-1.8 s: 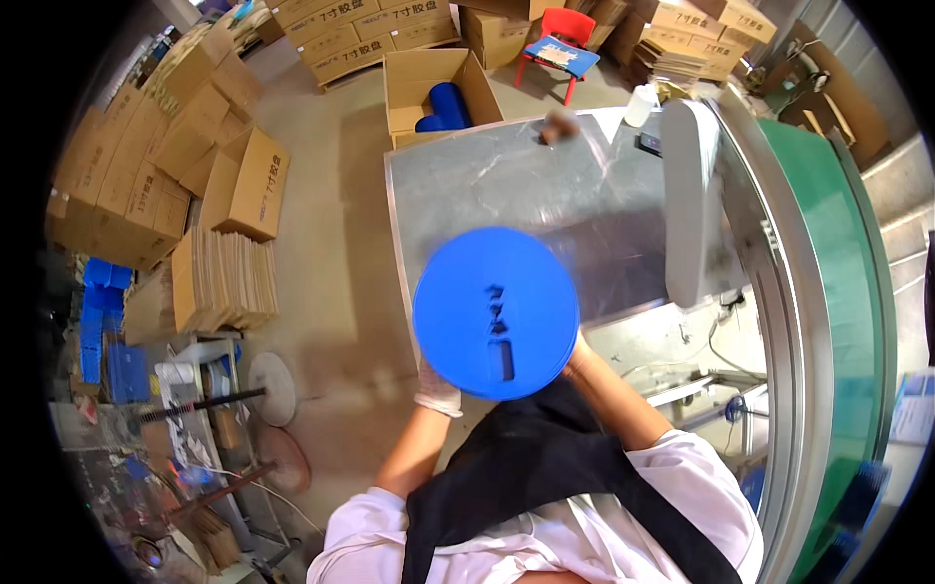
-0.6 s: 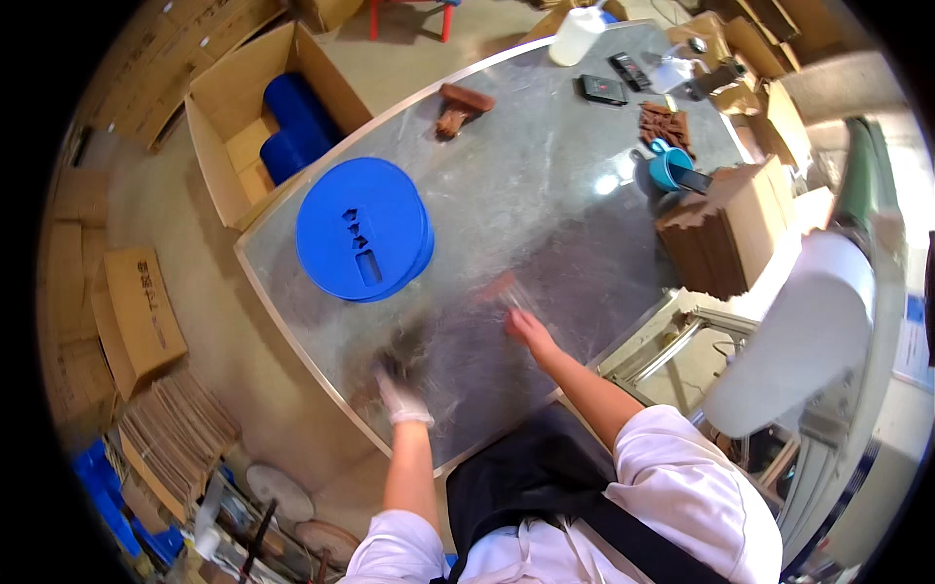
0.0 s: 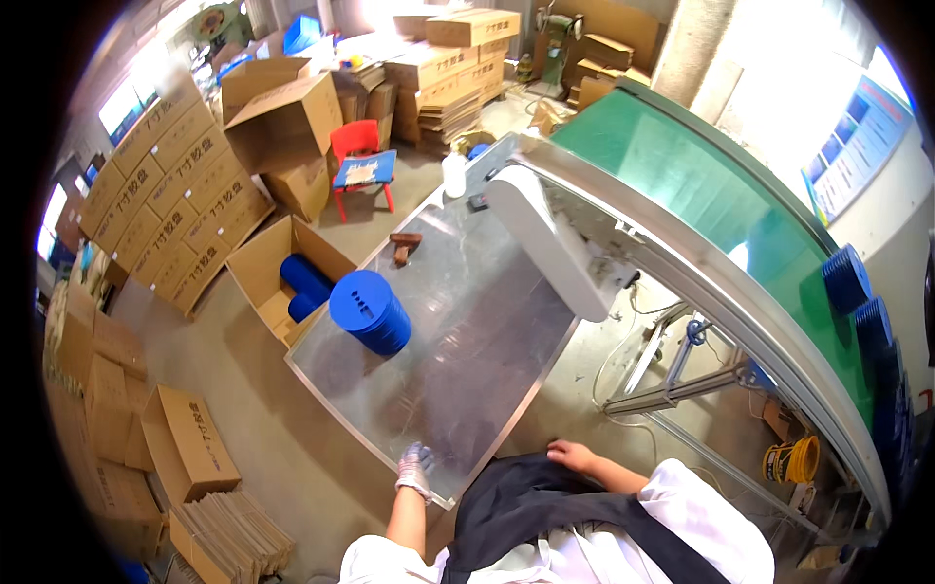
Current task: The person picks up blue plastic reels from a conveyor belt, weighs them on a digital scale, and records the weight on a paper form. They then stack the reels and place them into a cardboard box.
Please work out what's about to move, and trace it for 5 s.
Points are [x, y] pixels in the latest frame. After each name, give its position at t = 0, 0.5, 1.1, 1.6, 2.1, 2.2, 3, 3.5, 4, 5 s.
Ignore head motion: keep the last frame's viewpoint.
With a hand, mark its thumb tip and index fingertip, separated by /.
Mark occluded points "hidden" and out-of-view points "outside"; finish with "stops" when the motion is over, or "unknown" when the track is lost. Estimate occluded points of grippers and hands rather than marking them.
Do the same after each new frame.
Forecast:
stack of blue plastic reels: [846, 279] [846, 279] [846, 279] [833, 271] [891, 288] [889, 296] [887, 293] [885, 290] [583, 471] [339, 403]
stack of blue plastic reels: [874, 327] [874, 327] [874, 327] [874, 327] [874, 327] [874, 327] [865, 325] [835, 346] [566, 495] hidden
white and grey work glove: [415, 469] [569, 456] [833, 340] [803, 241] [867, 252] [863, 259] [855, 297] [828, 331] [525, 544] [328, 447]
left hand: [416, 444]/[419, 444] [583, 435]/[583, 439] [852, 326]/[844, 323] [823, 229]/[821, 240] [869, 261]/[875, 249] [864, 275]/[868, 259] [871, 272]/[870, 286] [869, 293]/[850, 284] [503, 526]/[502, 482] [309, 426]/[329, 410]
right hand: [548, 454]/[548, 447] [654, 514]/[651, 504] [836, 469]/[829, 442] [865, 285]/[844, 277] [915, 303]/[902, 286] [911, 311]/[898, 298] [893, 321]/[879, 304] [875, 311]/[841, 297] [606, 423]/[568, 427] [367, 381]/[361, 388]

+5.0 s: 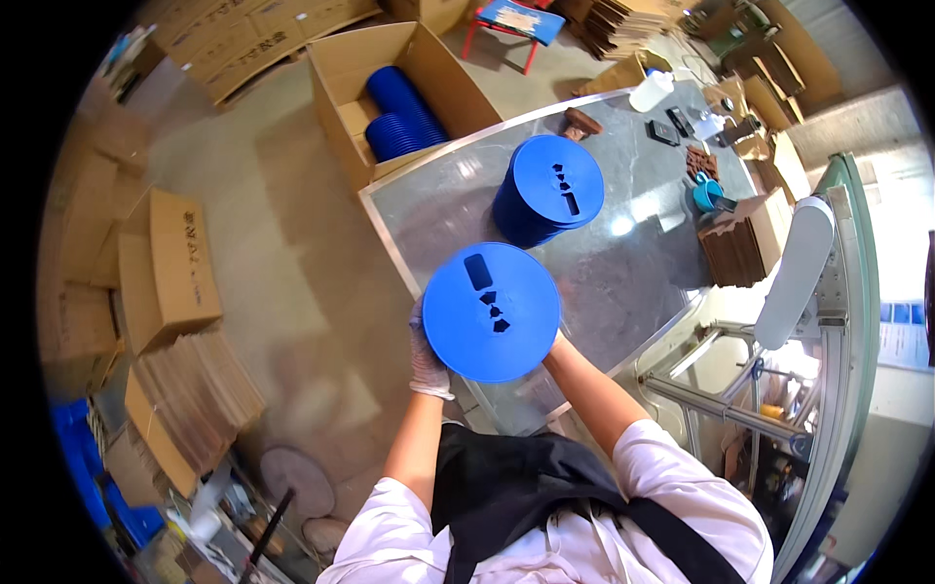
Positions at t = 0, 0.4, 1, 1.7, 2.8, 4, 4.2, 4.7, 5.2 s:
stack of blue plastic reels: [491, 311] [461, 242] stops
stack of blue plastic reels: [818, 534] [818, 534] [818, 534] [818, 534] [818, 534] [830, 552] [823, 554] [820, 543] [838, 547]
white and grey work glove: [427, 355] [404, 277] [388, 333] [647, 504] [796, 563] [836, 537] [834, 528] [814, 526] [828, 536]
left hand: [411, 320]/[439, 298] [399, 243]/[421, 235] [377, 306]/[378, 300] [659, 511]/[658, 505] [795, 565]/[796, 557] [847, 539]/[844, 538] [843, 529]/[842, 527] [810, 535]/[817, 533] [827, 534]/[836, 535]
right hand: [516, 281]/[493, 283] [495, 236]/[478, 236] [539, 424]/[537, 419] [610, 578]/[605, 573] [821, 562]/[818, 565] [823, 573]/[830, 558] [819, 578]/[824, 564] [807, 565]/[807, 551] [824, 564]/[828, 549]

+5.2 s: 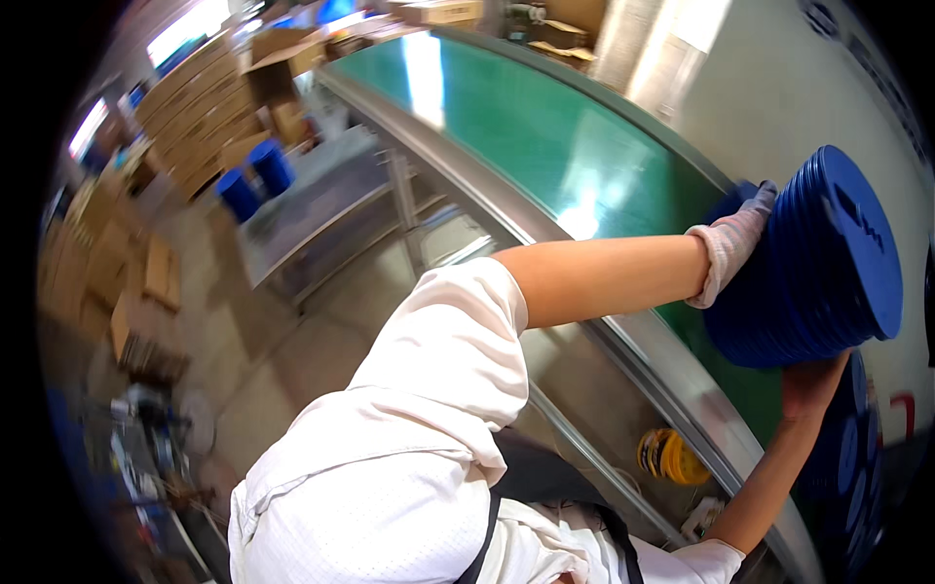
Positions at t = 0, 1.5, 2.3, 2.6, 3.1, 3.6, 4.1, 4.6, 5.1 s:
stack of blue plastic reels: [830, 251] [265, 212] [265, 197] [265, 197] hidden hidden hidden hidden hidden
stack of blue plastic reels: [760, 304] hidden [262, 216] [262, 216] hidden hidden hidden hidden hidden
white and grey work glove: [730, 244] [244, 242] [215, 286] [146, 316] [138, 268] [136, 231] [130, 183] [152, 154] [151, 142]
left hand: [711, 237]/[763, 225] [241, 229]/[253, 226] [219, 275]/[225, 277] [146, 309]/[149, 315] [155, 297]/[157, 301] [137, 225]/[140, 226] [129, 176]/[131, 174] [123, 155]/[127, 155] [121, 132]/[122, 133]
right hand: [850, 335]/[825, 307] [276, 201]/[274, 210] [274, 268]/[277, 276] [206, 256]/[210, 260] [212, 205]/[217, 206] [146, 184]/[149, 187] [130, 178]/[132, 180] [153, 148]/[155, 149] [151, 139]/[153, 140]

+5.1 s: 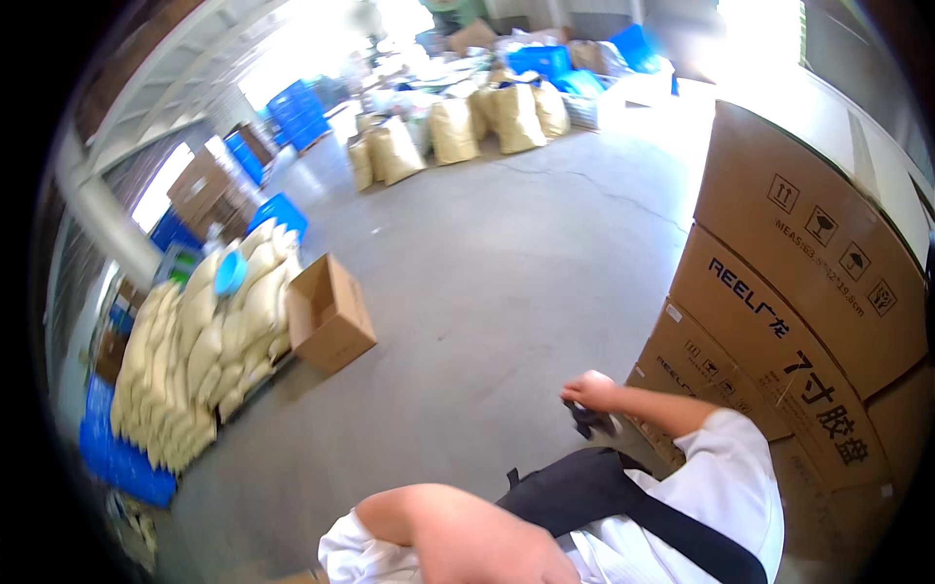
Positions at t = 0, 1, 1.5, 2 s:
white and grey work glove: [590, 418] [595, 111] [634, 90] [660, 111]
left hand: outside [529, 119]/[536, 123] [582, 69]/[587, 74] [638, 52]/[641, 56]
right hand: [565, 393]/[573, 396] [592, 90]/[601, 95] [632, 79]/[639, 84] [666, 106]/[665, 110]

